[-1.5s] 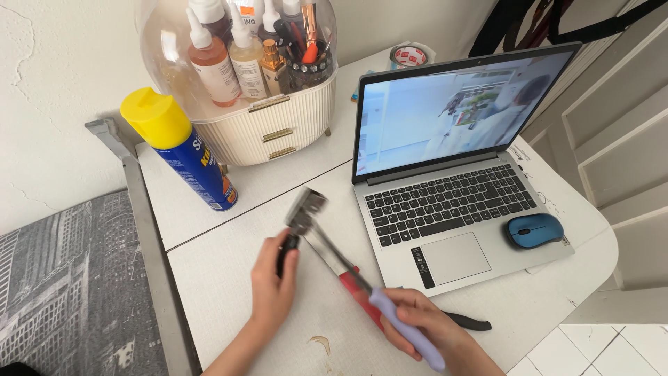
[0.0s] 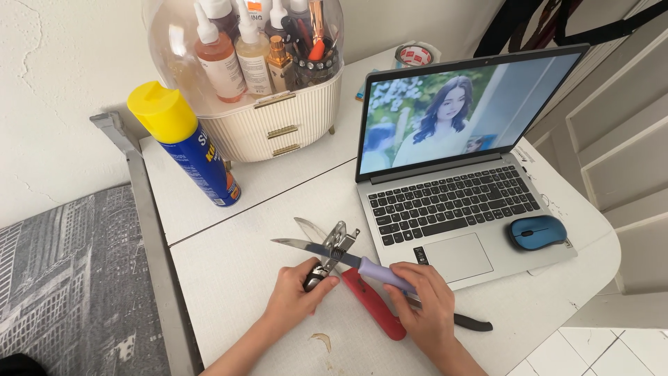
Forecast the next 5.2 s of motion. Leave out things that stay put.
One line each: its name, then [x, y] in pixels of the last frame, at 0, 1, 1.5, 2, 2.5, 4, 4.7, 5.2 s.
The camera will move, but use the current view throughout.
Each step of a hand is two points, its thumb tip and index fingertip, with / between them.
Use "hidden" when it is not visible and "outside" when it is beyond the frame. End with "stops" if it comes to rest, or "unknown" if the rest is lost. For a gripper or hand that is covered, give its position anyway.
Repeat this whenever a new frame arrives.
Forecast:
purple-handled knife: [364, 266] [378, 257] [371, 264] [362, 272] [389, 267] [381, 276] [381, 273] [386, 289]
metal knife sharpener with black handle: [329, 260] [301, 238] [322, 253] [337, 263] [304, 239] [327, 246] [339, 260] [298, 231]
left hand: [335, 278]/[325, 285] [301, 252]/[308, 268] [323, 267]/[320, 275] [334, 282]/[325, 282] [304, 256]/[314, 263] [327, 268]/[316, 251] [335, 276]/[325, 255] [300, 246]/[288, 234]
right hand: [387, 283]/[397, 270] [400, 273]/[410, 260] [395, 278]/[404, 263] [388, 285]/[394, 268] [411, 281]/[415, 262] [403, 286]/[379, 275] [404, 285]/[381, 269] [414, 299]/[382, 285]

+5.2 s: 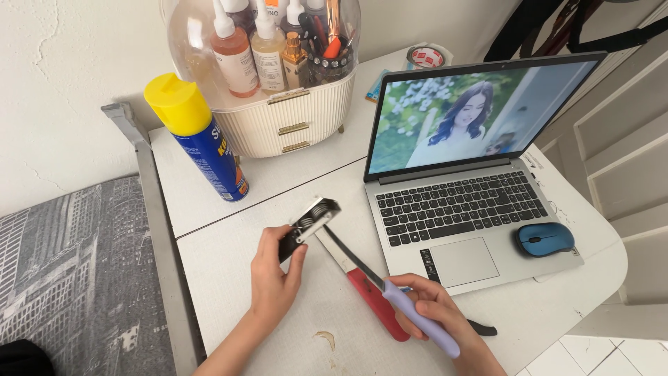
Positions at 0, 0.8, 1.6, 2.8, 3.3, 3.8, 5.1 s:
purple-handled knife: [389, 290] [372, 263] [393, 243] [393, 248] [391, 247] [391, 247] [384, 247]
metal knife sharpener with black handle: [303, 229] [307, 233] [311, 237] [320, 251] [320, 251] hidden [319, 250]
left hand: [305, 244]/[293, 232] [298, 241]/[320, 250] [299, 243]/[324, 254] [315, 252]/[326, 274] [315, 251]/[326, 273] unknown
right hand: [417, 301]/[385, 285] [394, 287]/[392, 269] [449, 262]/[443, 244] [450, 264]/[452, 243] [450, 263]/[449, 244] [450, 263]/[449, 245] [449, 268]/[441, 257]

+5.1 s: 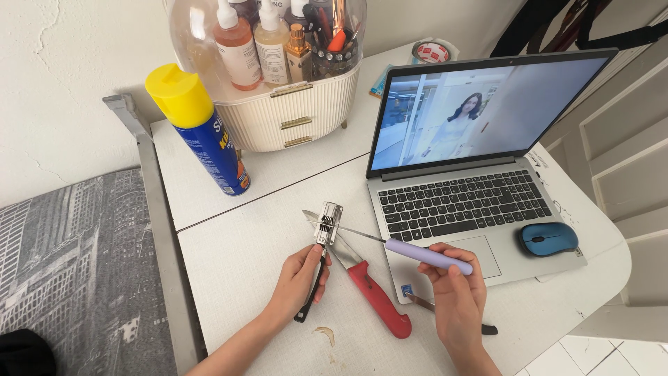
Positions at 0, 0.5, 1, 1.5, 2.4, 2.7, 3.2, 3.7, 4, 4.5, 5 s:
purple-handled knife: [388, 243] [384, 244] [382, 244] [380, 244] [371, 245] [370, 245] [367, 246] [362, 248] stops
metal knife sharpener with black handle: [323, 244] [323, 245] [324, 245] [326, 246] [329, 248] [330, 249] [335, 253] [339, 256] stops
left hand: [318, 245]/[329, 267] [318, 244]/[329, 268] [319, 245]/[329, 269] [321, 248]/[331, 270] [325, 251]/[334, 272] [327, 251]/[334, 273] [332, 254]/[338, 276] [338, 260]/[340, 282] stops
right hand: [454, 266]/[445, 254] [449, 266]/[440, 255] [446, 266]/[437, 254] [442, 267]/[434, 254] [431, 268]/[422, 257] [429, 268]/[419, 256] [425, 269]/[415, 258] [417, 272]/[408, 260] [416, 273]/[407, 260] [412, 274]/[406, 261] [411, 276]/[405, 261]

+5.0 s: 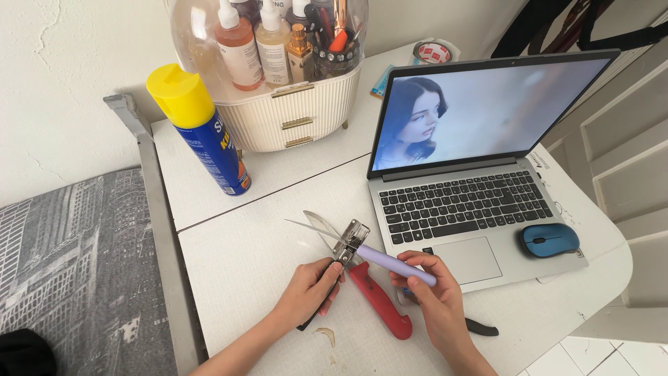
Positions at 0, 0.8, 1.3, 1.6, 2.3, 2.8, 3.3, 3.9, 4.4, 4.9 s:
purple-handled knife: [360, 250] [361, 249] [366, 248] [369, 248] [374, 248] [381, 247] [389, 246] [399, 244] stops
metal knife sharpener with black handle: [341, 258] [339, 257] [339, 254] [338, 254] [336, 253] [333, 251] [329, 248] [326, 245] [321, 242] [318, 240]
left hand: [340, 263]/[340, 286] [338, 261]/[340, 284] [335, 258]/[339, 281] [334, 257]/[339, 279] [332, 255]/[338, 276] [329, 252]/[336, 275] [325, 250]/[334, 272] [322, 247]/[332, 270] [316, 244]/[329, 266] [313, 242]/[326, 263]
right hand: [411, 277]/[406, 262] [414, 275]/[408, 262] [420, 274]/[413, 262] [424, 272]/[416, 260] [433, 271]/[425, 255] [440, 266]/[433, 250] [450, 264]/[443, 248] [460, 261]/[456, 245] stops

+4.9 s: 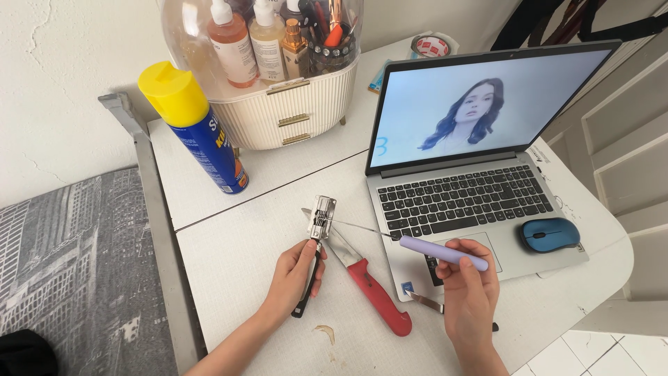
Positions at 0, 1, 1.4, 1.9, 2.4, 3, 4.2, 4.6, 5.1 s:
purple-handled knife: [403, 240] [399, 241] [395, 241] [397, 242] [389, 243] [376, 245] [359, 255] [360, 257] [360, 267]
metal knife sharpener with black handle: [316, 238] [318, 239] [320, 242] [321, 242] [325, 245] [332, 250] [345, 256] [345, 257] [342, 246]
left hand: [311, 241]/[325, 262] [312, 241]/[326, 263] [315, 243]/[328, 265] [317, 244]/[328, 265] [320, 247]/[331, 268] [329, 254]/[337, 275] [342, 264]/[343, 287] [341, 263]/[343, 287] [337, 259]/[341, 281]
right hand: [465, 258]/[460, 242] [462, 259]/[456, 247] [459, 259]/[451, 247] [463, 261]/[454, 251] [453, 262]/[444, 253] [438, 266]/[429, 256] [397, 286]/[395, 272] [388, 289]/[390, 272] [379, 292]/[383, 272]

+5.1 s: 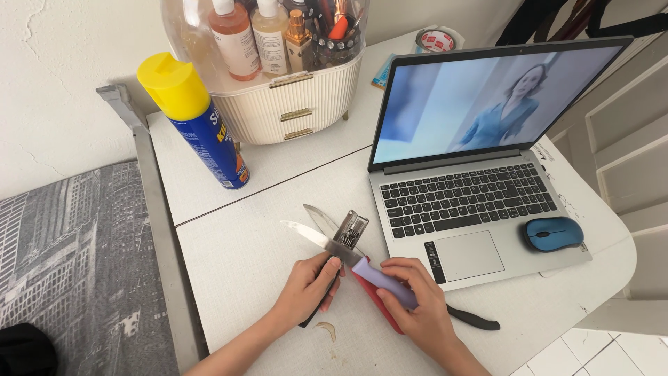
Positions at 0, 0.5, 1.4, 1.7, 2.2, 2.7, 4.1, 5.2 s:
purple-handled knife: [360, 266] [373, 260] [387, 246] [383, 248] [377, 251] [385, 246] [390, 245] [390, 245]
metal knife sharpener with black handle: [342, 244] [339, 249] [313, 233] [327, 244] [342, 251] [314, 233] [317, 232] [311, 231]
left hand: [337, 258]/[341, 280] [336, 255]/[340, 277] [310, 238]/[323, 257] [326, 251]/[332, 269] [340, 262]/[337, 281] [310, 240]/[325, 259] [312, 240]/[324, 259] [307, 238]/[321, 257]
right hand: [380, 291]/[384, 271] [388, 285]/[392, 266] [412, 264]/[413, 250] [410, 265]/[411, 251] [404, 269]/[405, 254] [411, 265]/[412, 251] [415, 263]/[416, 248] [417, 263]/[417, 248]

